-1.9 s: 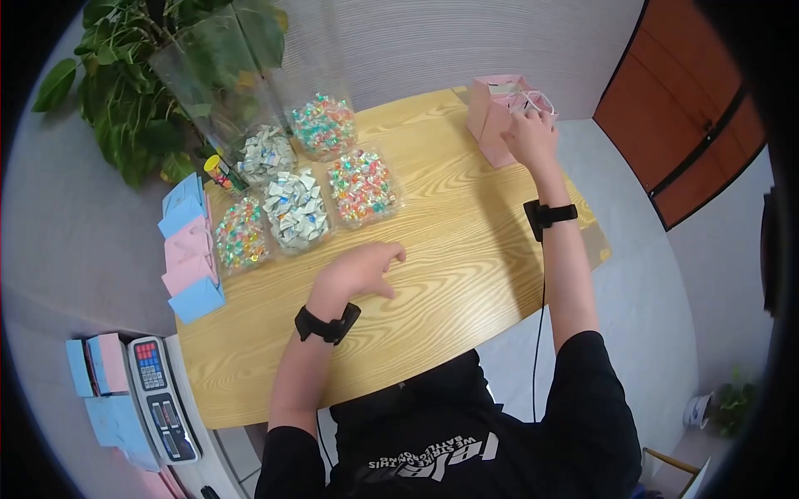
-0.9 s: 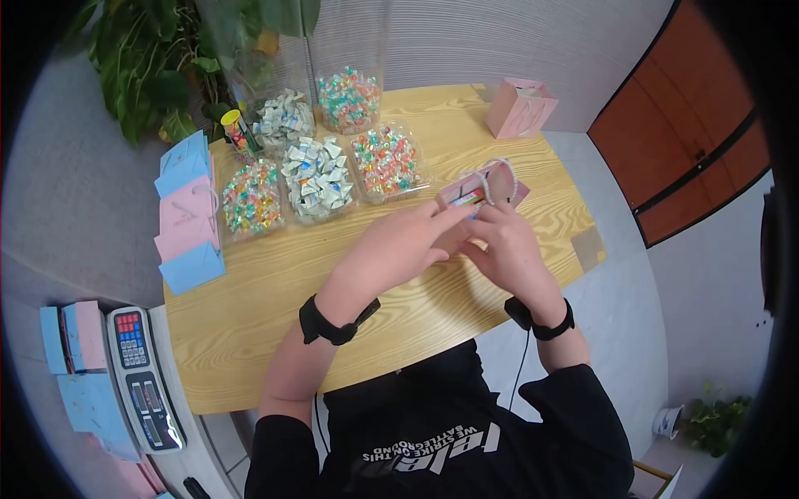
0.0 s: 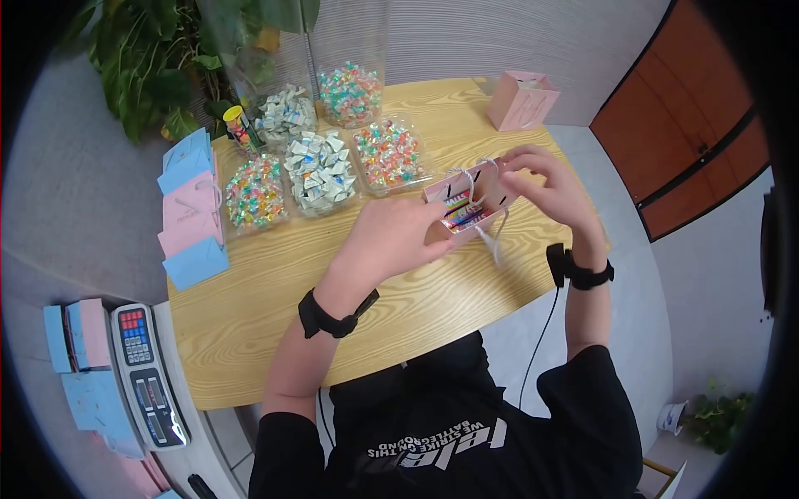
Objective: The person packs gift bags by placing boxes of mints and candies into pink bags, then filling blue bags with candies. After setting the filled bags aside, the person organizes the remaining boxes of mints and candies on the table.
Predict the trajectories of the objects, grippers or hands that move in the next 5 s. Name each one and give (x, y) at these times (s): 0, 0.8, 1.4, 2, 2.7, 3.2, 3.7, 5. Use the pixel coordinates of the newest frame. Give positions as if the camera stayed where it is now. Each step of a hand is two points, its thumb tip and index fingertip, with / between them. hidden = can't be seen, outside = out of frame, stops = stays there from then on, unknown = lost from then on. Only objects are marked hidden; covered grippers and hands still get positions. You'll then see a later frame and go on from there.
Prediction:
pink gift bag with rope handles: (472, 203) (473, 203) (439, 218) (405, 224) (396, 222) (393, 216) (418, 208) (495, 178)
left hand: (446, 244)/(430, 225) (448, 243)/(430, 228) (396, 258)/(382, 239) (322, 279)/(328, 246) (340, 278)/(346, 240) (338, 289)/(342, 247) (339, 284)/(338, 242) (338, 291)/(330, 226)
right hand: (508, 179)/(506, 177) (490, 138)/(487, 125) (481, 206)/(464, 183) (433, 251)/(433, 167) (410, 254)/(393, 188) (419, 246)/(400, 169) (452, 234)/(432, 161) (514, 189)/(514, 147)

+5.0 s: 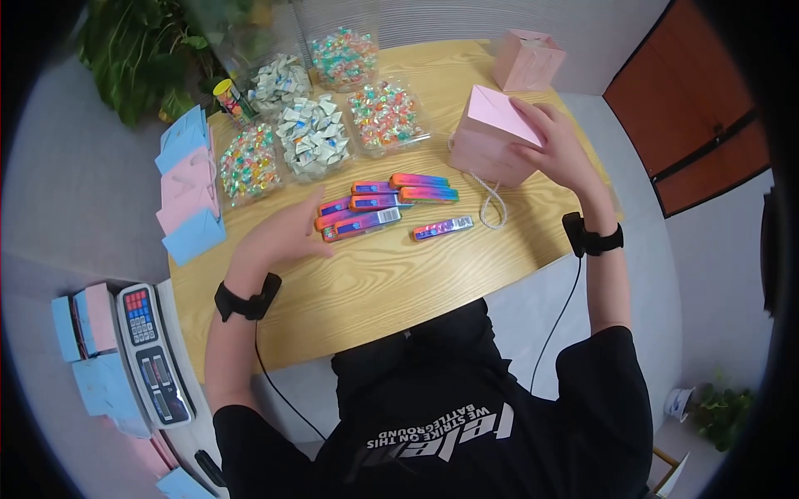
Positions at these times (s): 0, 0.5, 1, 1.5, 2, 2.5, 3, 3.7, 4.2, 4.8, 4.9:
pink gift bag with rope handles: (497, 137) (487, 50) (369, 79) (360, 174) (214, 198) (200, 301) (209, 280) stops
bunch of three purple candy sticks: (353, 220) (353, 220) (353, 220) (353, 220) (353, 220) (353, 220) (353, 220) (385, 210) (374, 202) (280, 233) (275, 236)
pair of Halls candy sticks: (424, 187) (424, 187) (424, 187) (424, 187) (424, 187) (424, 187) (424, 187) (424, 187) (442, 180) stops
left hand: (333, 256)/(324, 190) (375, 183)/(361, 105) (333, 120)/(323, 98) (307, 201)/(310, 165) (196, 228)/(190, 204) (191, 313)/(186, 324) (187, 302)/(168, 295) (393, 230)/(399, 169) (376, 227)/(374, 183) (289, 257)/(278, 215) (283, 258)/(270, 218)
right hand: (517, 146)/(514, 102) (540, 72)/(520, 66) (409, 111)/(439, 63) (394, 182)/(385, 167) (257, 217)/(255, 204) (289, 255)/(282, 240) (409, 174)/(403, 163) (439, 208)/(424, 176) (453, 198)/(447, 172) stops

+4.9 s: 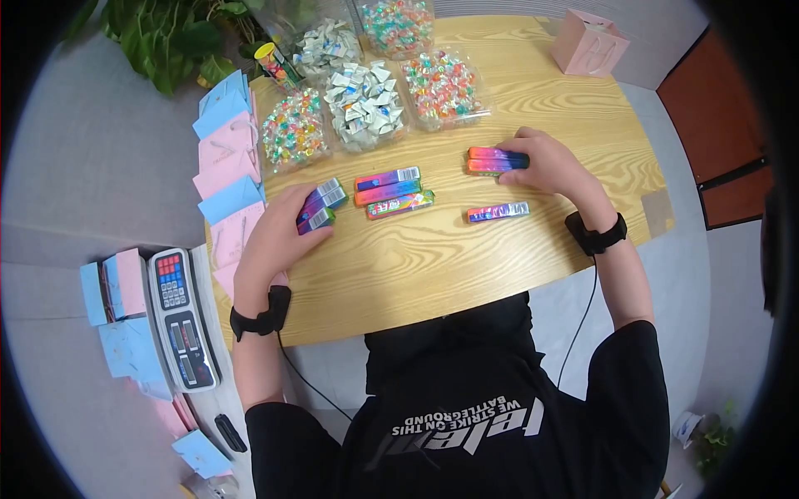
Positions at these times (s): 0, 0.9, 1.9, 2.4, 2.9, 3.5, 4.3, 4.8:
pink gift bag with rope handles: (589, 44) (589, 44) (589, 44) (589, 44) (582, 44) (592, 77) (587, 146) (545, 134)
bunch of three purple candy sticks: (320, 206) (354, 202) (336, 209) stops
pair of Halls candy sticks: (497, 160) (494, 160) (492, 155) (480, 175) stops
single purple candy stick: (498, 212) (498, 212) (498, 212) (485, 197) stops
left hand: (327, 230)/(315, 187) (374, 236)/(367, 168) (458, 237)/(477, 203) (460, 231)/(480, 186) (456, 227)/(477, 184) (465, 226)/(488, 175) (577, 175)/(574, 152) (511, 175)/(496, 159)
right hand: (506, 182)/(504, 151) (519, 175)/(511, 155) (505, 153)/(499, 144) (493, 173)/(478, 161) (594, 46)/(599, 27) (599, 87)/(605, 87) (600, 170)/(621, 145) (587, 150)/(598, 116)

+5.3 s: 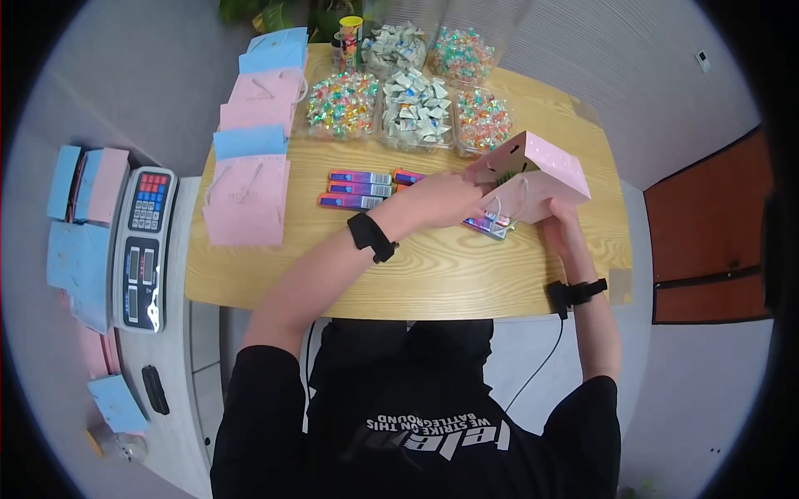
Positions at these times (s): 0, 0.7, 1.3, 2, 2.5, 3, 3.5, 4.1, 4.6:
pink gift bag with rope handles: (529, 177) (572, 190) (549, 181) (594, 192) (600, 192) (614, 180) (539, 113) (466, 103) (358, 95)
left hand: (477, 219)/(480, 198) (465, 237)/(488, 216) (460, 223)/(463, 216) (462, 223)/(473, 216) (459, 226)/(475, 215) (459, 227)/(476, 208) (525, 184)/(507, 100) (423, 67)/(415, 50) (350, 73)/(363, 70)
right hand: (552, 201)/(544, 178) (589, 204)/(604, 171) (567, 199)/(587, 153) (610, 205)/(629, 166) (616, 200)/(634, 168) (638, 192)/(652, 161) (580, 139)/(536, 112) (509, 128)/(498, 104) (307, 134)/(341, 50)

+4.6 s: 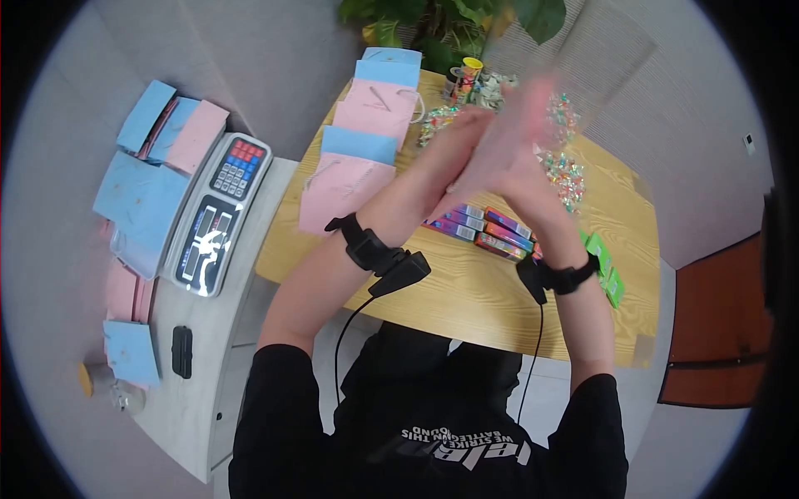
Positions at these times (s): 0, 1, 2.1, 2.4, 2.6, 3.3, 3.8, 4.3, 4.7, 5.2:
pink gift bag with rope handles: (506, 143) (356, 150) (364, 162) stops
green mint box: (597, 253) (597, 253) (597, 253) (597, 253) (602, 262) (595, 260) (517, 287) (537, 299) (553, 304) (572, 308)
green mint box: (614, 287) (614, 287) (614, 287) (612, 285) (612, 286) (613, 287) (615, 291) (615, 303) (597, 312) (594, 309)
left hand: (499, 121)/(503, 121) (321, 232)/(323, 194) (462, 258)/(489, 220) (550, 284)/(579, 261) (586, 283)/(612, 265) (595, 288)/(612, 248) (502, 305)/(529, 282) (519, 311)/(539, 282) (528, 319)/(545, 289) (541, 318)/(555, 297)
right hand: (472, 164)/(495, 99) (372, 129)/(369, 108) (609, 278)/(619, 247) (612, 310)/(618, 288) (614, 306)/(617, 289) (615, 306)/(618, 289) (613, 311)/(622, 292) (631, 309)/(617, 307) (604, 318)/(610, 307) (585, 319)/(600, 307)

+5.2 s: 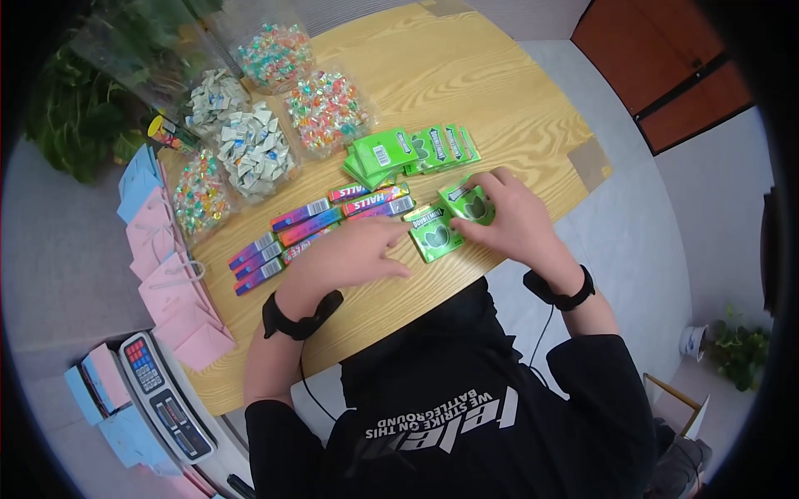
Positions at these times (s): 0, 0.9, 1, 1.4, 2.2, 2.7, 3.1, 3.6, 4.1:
green mint box: (433, 232) (433, 232) (433, 232) (433, 232) (426, 242) (437, 222) (381, 47) (376, 66) (371, 66)
green mint box: (467, 203) (432, 229) (433, 230) (423, 243) (425, 238) (435, 219) (379, 43) (375, 63) (369, 63)
green mint box: (429, 148) (428, 151) (430, 146) (432, 233) (427, 232) (438, 213) (379, 39) (373, 59) (367, 60)
left hand: (405, 275)/(409, 232) (402, 269)/(429, 244) (403, 267)/(429, 244) (366, 246)/(372, 221) (358, 256)/(364, 219) (347, 250)/(352, 213) (335, 246)/(335, 210) (326, 241)/(319, 213) (319, 244)/(313, 223)
right hand: (463, 225)/(476, 191) (438, 170)/(433, 144) (452, 172)/(442, 148) (465, 229)/(445, 230) (448, 252)/(435, 233) (465, 239)/(459, 209) (399, 61)/(394, 38) (380, 59)/(370, 35) (360, 77)/(372, 46)

